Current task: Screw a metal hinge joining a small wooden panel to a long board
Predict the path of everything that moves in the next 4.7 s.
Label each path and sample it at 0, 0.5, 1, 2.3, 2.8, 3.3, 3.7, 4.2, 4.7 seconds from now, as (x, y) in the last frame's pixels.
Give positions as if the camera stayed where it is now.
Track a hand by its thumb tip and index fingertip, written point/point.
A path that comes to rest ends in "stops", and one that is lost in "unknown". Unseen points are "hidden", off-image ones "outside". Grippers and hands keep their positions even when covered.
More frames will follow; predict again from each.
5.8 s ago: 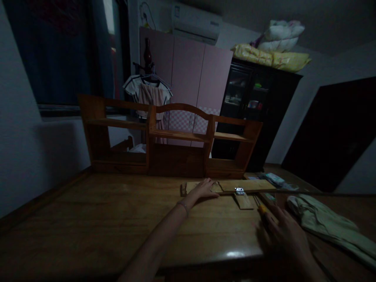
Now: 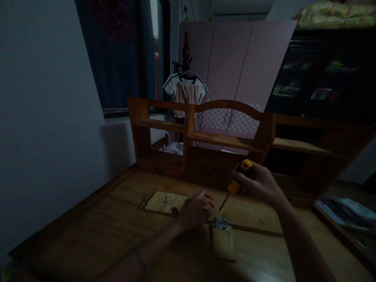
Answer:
yellow and black screwdriver: (234, 186) (226, 192) (227, 194) stops
left hand: (209, 210)/(214, 207) (215, 220)/(216, 216) stops
right hand: (235, 173)/(239, 174) (224, 184)/(230, 182) (224, 184)/(229, 182) (226, 181)/(221, 172) (228, 182)/(223, 175) (227, 183)/(222, 173) (228, 183)/(223, 172) (228, 183)/(226, 174) (228, 182)/(226, 175)

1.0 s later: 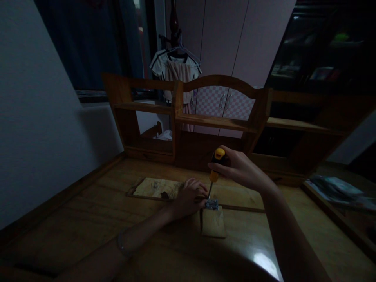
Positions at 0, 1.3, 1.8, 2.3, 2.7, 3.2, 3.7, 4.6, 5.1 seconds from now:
right hand: (211, 165)/(218, 163) (214, 161)/(209, 152) (216, 163)/(211, 155) (215, 164)/(210, 153) (216, 163)/(210, 153) (216, 164)/(214, 154) stops

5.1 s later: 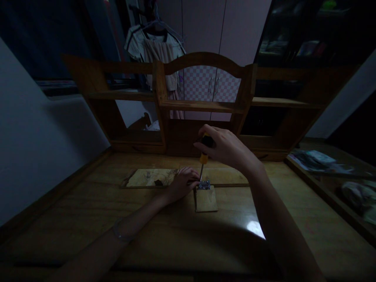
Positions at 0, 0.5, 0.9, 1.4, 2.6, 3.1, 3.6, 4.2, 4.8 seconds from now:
right hand: (202, 145)/(200, 138) (204, 145)/(201, 141) (203, 146)/(200, 142) (201, 145)/(197, 140) (199, 147)/(194, 136) (200, 145)/(193, 130) (200, 149)/(192, 133) stops

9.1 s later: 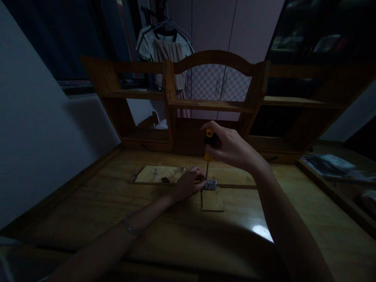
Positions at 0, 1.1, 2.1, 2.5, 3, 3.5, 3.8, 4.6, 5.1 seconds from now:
right hand: (210, 147)/(203, 132) (210, 145)/(205, 133) (211, 145)/(202, 132) (210, 142)/(203, 130) (210, 143)/(203, 132) (208, 142)/(201, 132) (209, 141)/(202, 131) (212, 139)/(207, 129) (213, 140)/(208, 129)

